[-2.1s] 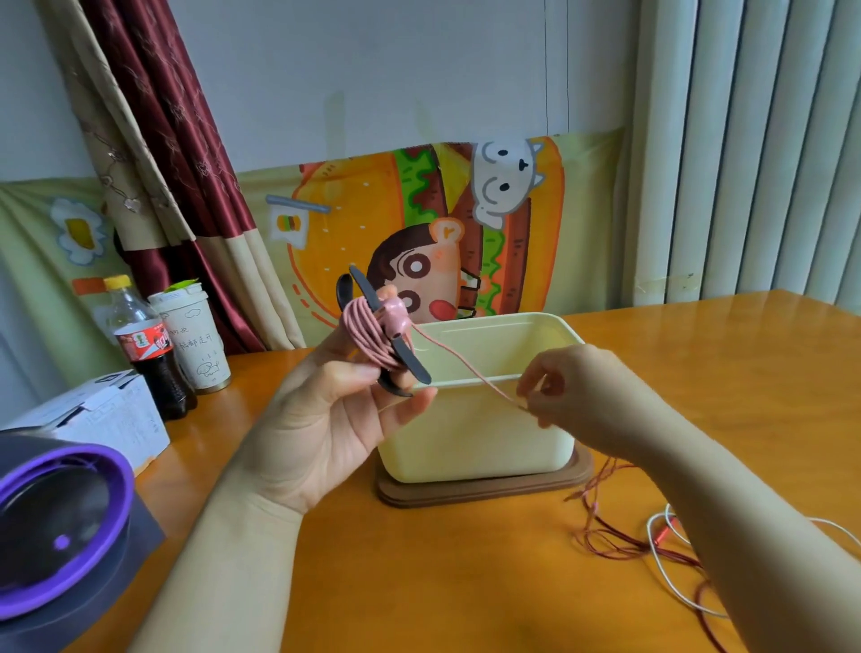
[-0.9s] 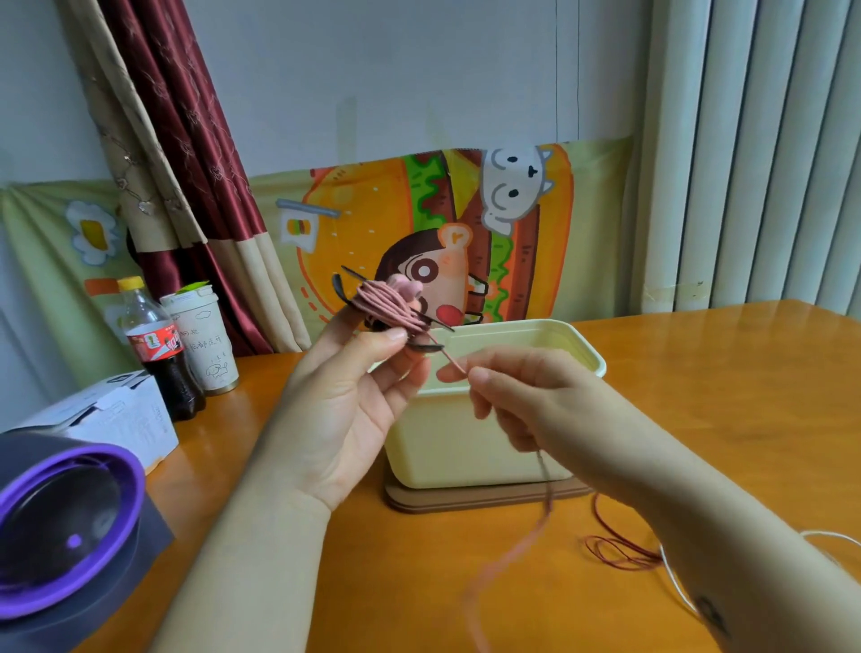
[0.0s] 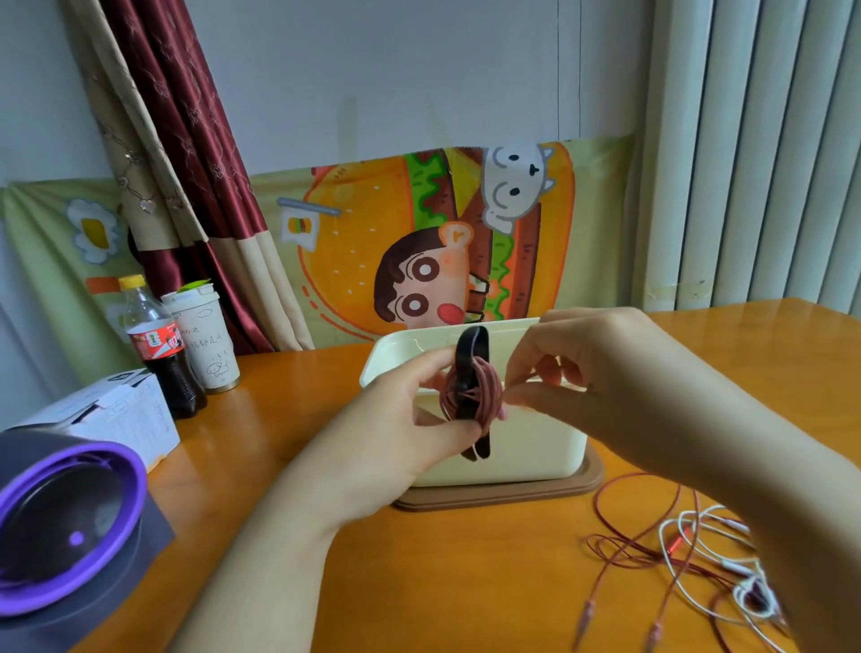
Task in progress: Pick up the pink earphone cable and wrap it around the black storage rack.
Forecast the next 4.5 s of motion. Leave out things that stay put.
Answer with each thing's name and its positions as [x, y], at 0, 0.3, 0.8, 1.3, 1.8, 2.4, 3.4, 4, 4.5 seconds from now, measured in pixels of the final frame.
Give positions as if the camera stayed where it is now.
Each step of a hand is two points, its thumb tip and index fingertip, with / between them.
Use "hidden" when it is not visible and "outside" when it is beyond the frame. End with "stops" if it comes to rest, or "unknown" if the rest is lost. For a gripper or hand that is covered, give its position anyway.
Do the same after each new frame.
pink earphone cable: [483, 392] [495, 444] [513, 418] [430, 330] [464, 370] [504, 426] [485, 440] [432, 361] [453, 356]
black cable storage rack: [471, 390] [483, 434] [505, 413] [430, 340] [449, 366] [495, 416] [486, 437] [449, 362] [444, 359]
left hand: [491, 421]/[512, 366] [483, 471]/[532, 396] [496, 450]/[528, 352] [438, 367]/[437, 300] [467, 386]/[457, 310] [495, 441]/[525, 369] [503, 437]/[507, 394] [438, 370]/[464, 319] [435, 342]/[453, 335]
right hand: [496, 393]/[496, 393] [520, 378]/[522, 378] [517, 345]/[513, 354] [462, 396]/[443, 407] [461, 391]/[454, 404] [514, 397]/[529, 393] [463, 385]/[475, 379] [470, 377]/[458, 365] [455, 383]/[438, 374]

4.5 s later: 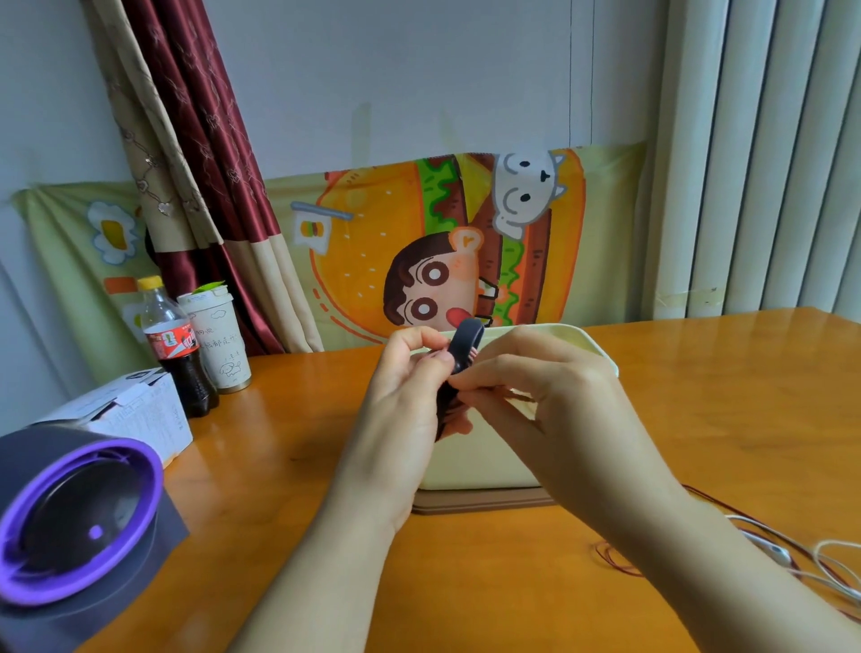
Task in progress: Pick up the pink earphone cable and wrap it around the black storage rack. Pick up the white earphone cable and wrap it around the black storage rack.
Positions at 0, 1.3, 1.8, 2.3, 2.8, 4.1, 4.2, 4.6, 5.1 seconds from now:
black cable storage rack: [457, 364] [485, 359] [479, 354] [483, 354] [481, 368] [497, 384] hidden hidden hidden
white earphone cable: [794, 557] [794, 557] [794, 557] [794, 557] [794, 557] [794, 557] [794, 557] [794, 557] outside
left hand: [449, 346]/[466, 340] [459, 345]/[498, 344] [473, 342]/[483, 324] [473, 347]/[491, 332] [465, 357]/[492, 347] [445, 401]/[447, 373] [449, 403]/[448, 372] [554, 489]/[563, 461] [773, 606]/[764, 545]
right hand: [469, 387]/[451, 378] [497, 379]/[514, 376] [489, 367]/[502, 365] [489, 368]/[500, 377] [488, 381]/[509, 370] [524, 335]/[535, 325] [531, 337]/[537, 329] [647, 515]/[642, 512] [771, 564]/[757, 577]

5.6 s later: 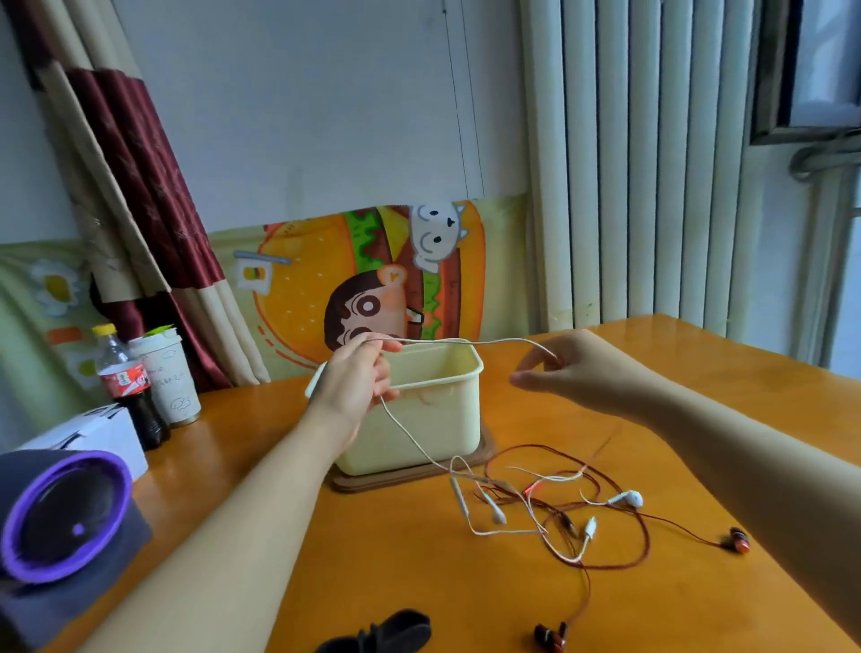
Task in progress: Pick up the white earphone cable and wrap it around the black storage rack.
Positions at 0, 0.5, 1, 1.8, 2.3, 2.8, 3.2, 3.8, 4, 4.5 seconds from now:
white earphone cable: [457, 471] [367, 499] [313, 503] [305, 520] [319, 491] [322, 498] [363, 523] [350, 514] [354, 489] [370, 442]
left hand: [374, 338]/[399, 350] [270, 411]/[280, 413] [247, 416]/[278, 462] [296, 422]/[322, 450] [315, 390]/[345, 400] [255, 467]/[275, 445] [366, 460]/[379, 409] [349, 425]/[363, 460] [340, 382]/[363, 395] [352, 346]/[373, 332]
right hand: [505, 374]/[514, 381] [510, 369]/[504, 411] [549, 352]/[507, 379] [513, 428]/[507, 404] [349, 480]/[368, 454] [466, 370]/[458, 386] [415, 331]/[389, 351] [483, 367]/[465, 389] [471, 432]/[480, 463] [392, 337]/[380, 348]

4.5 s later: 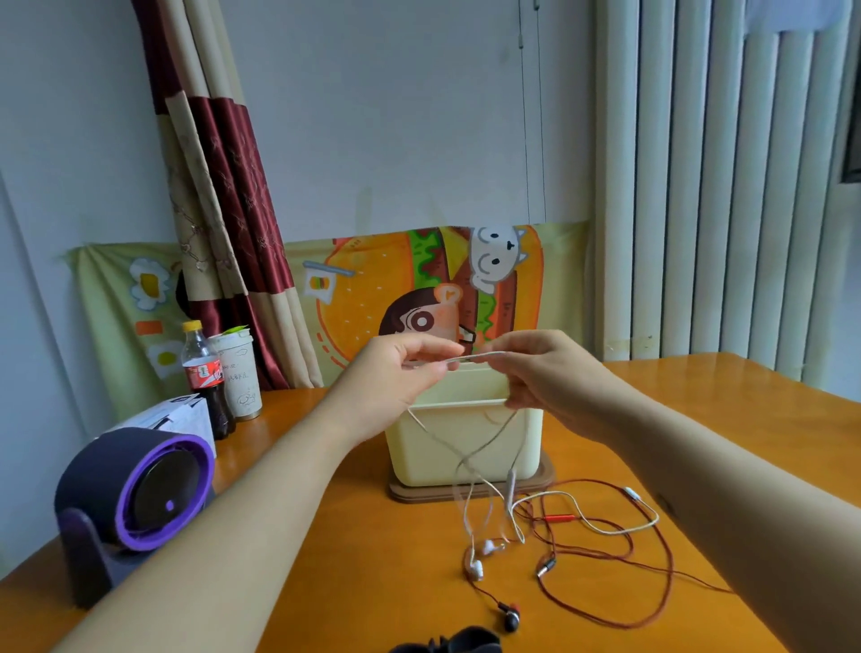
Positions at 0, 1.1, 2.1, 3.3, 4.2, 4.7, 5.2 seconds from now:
white earphone cable: [478, 451] [436, 487] [471, 519] [477, 514] [497, 503] [481, 487] [477, 481]
black cable storage rack: [451, 644] [451, 644] outside [465, 463] [495, 465] [455, 410] [441, 391]
left hand: [444, 358]/[465, 347] [338, 444]/[342, 438] outside/[456, 620] [460, 474]/[483, 445] [503, 468]/[514, 455] [453, 409]/[463, 400] [436, 386]/[445, 382]
right hand: [482, 354]/[468, 363] [511, 409]/[517, 427] [482, 423]/[467, 422] [457, 380]/[437, 411] [509, 349]/[489, 357] [483, 385]/[467, 403] [446, 410]/[449, 389]

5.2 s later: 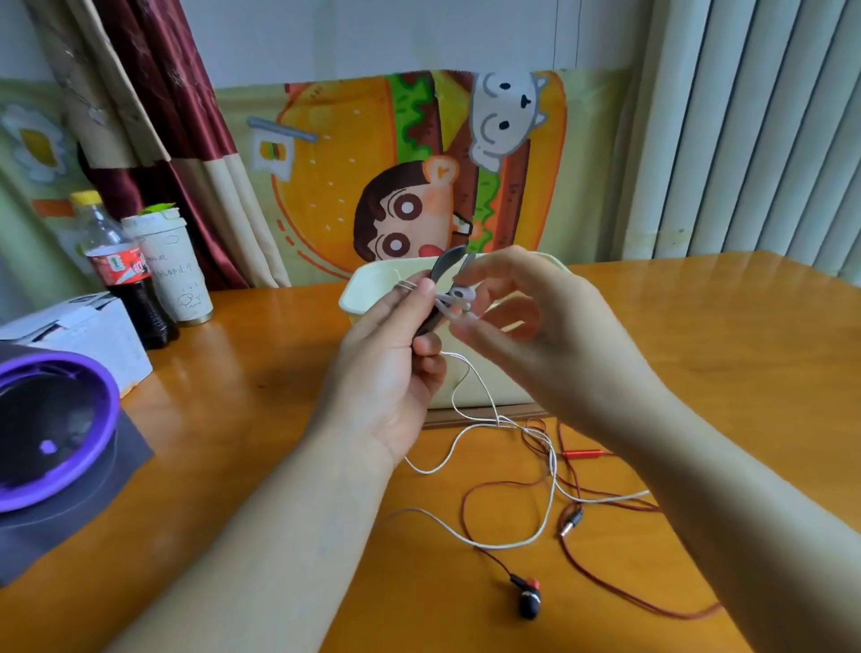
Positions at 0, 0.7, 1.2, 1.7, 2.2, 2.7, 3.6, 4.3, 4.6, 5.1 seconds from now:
white earphone cable: [491, 424] [491, 430] [475, 433] [479, 433] [482, 428] [480, 425] [481, 425] [493, 456] stops
black cable storage rack: [439, 289] [454, 288] [437, 287] [452, 294] [451, 290] [447, 289] [452, 288] [515, 426] [513, 423] [516, 404]
left hand: [430, 282]/[445, 277] [456, 276]/[468, 264] [422, 280]/[435, 272] [433, 278]/[456, 285] [444, 285]/[457, 278] [448, 280]/[459, 270] [456, 291]/[479, 300] [514, 428]/[524, 418] [517, 425]/[507, 399] [529, 428]/[489, 370]
right hand: [448, 320]/[453, 285] [468, 290]/[455, 311] [444, 325]/[454, 313] [455, 310]/[470, 304] [463, 306]/[460, 300] [459, 307]/[454, 298] [473, 311]/[470, 310] [466, 317]/[472, 385] [467, 296]/[452, 363] [489, 304]/[458, 377]

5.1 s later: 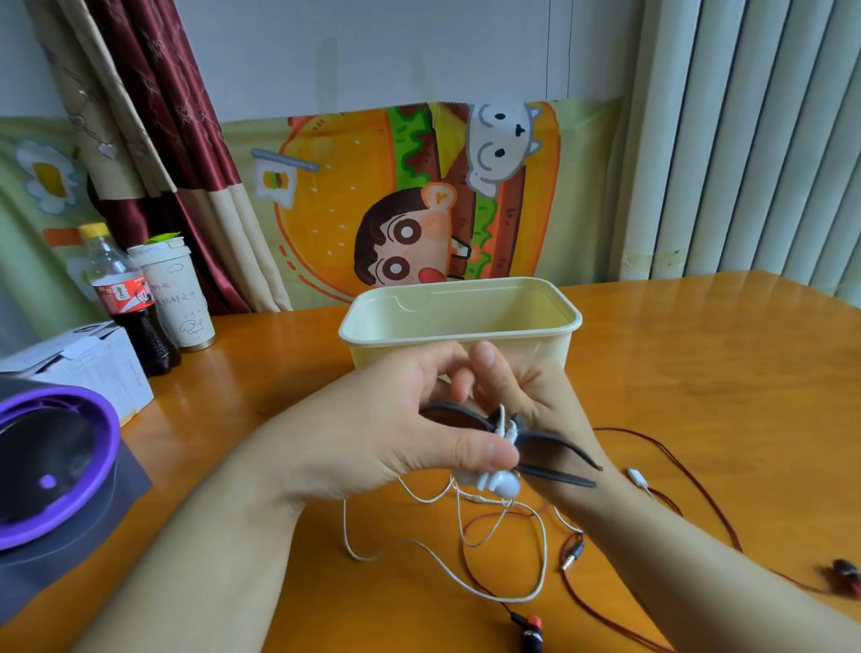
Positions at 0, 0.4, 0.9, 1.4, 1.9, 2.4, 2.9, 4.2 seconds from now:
white earphone cable: [487, 495] [468, 485] [470, 482] [487, 469] [500, 464] [496, 495] [514, 486] [511, 495]
black cable storage rack: [511, 442] [465, 371] [451, 328] [449, 337] [443, 338] [432, 334] [441, 359] [431, 316]
left hand: [524, 467]/[484, 406] [475, 377]/[490, 348] [442, 327]/[457, 314] [448, 328]/[455, 318] [446, 334]/[462, 318] [434, 321]/[452, 315] [448, 350]/[455, 342] [433, 311]/[459, 295]
right hand: [482, 344]/[453, 414] [465, 353]/[434, 389] [439, 359]/[481, 324] [455, 356]/[460, 339] [492, 333]/[477, 312] [439, 395]/[431, 423] [471, 394]/[471, 413] [460, 351]/[469, 409]

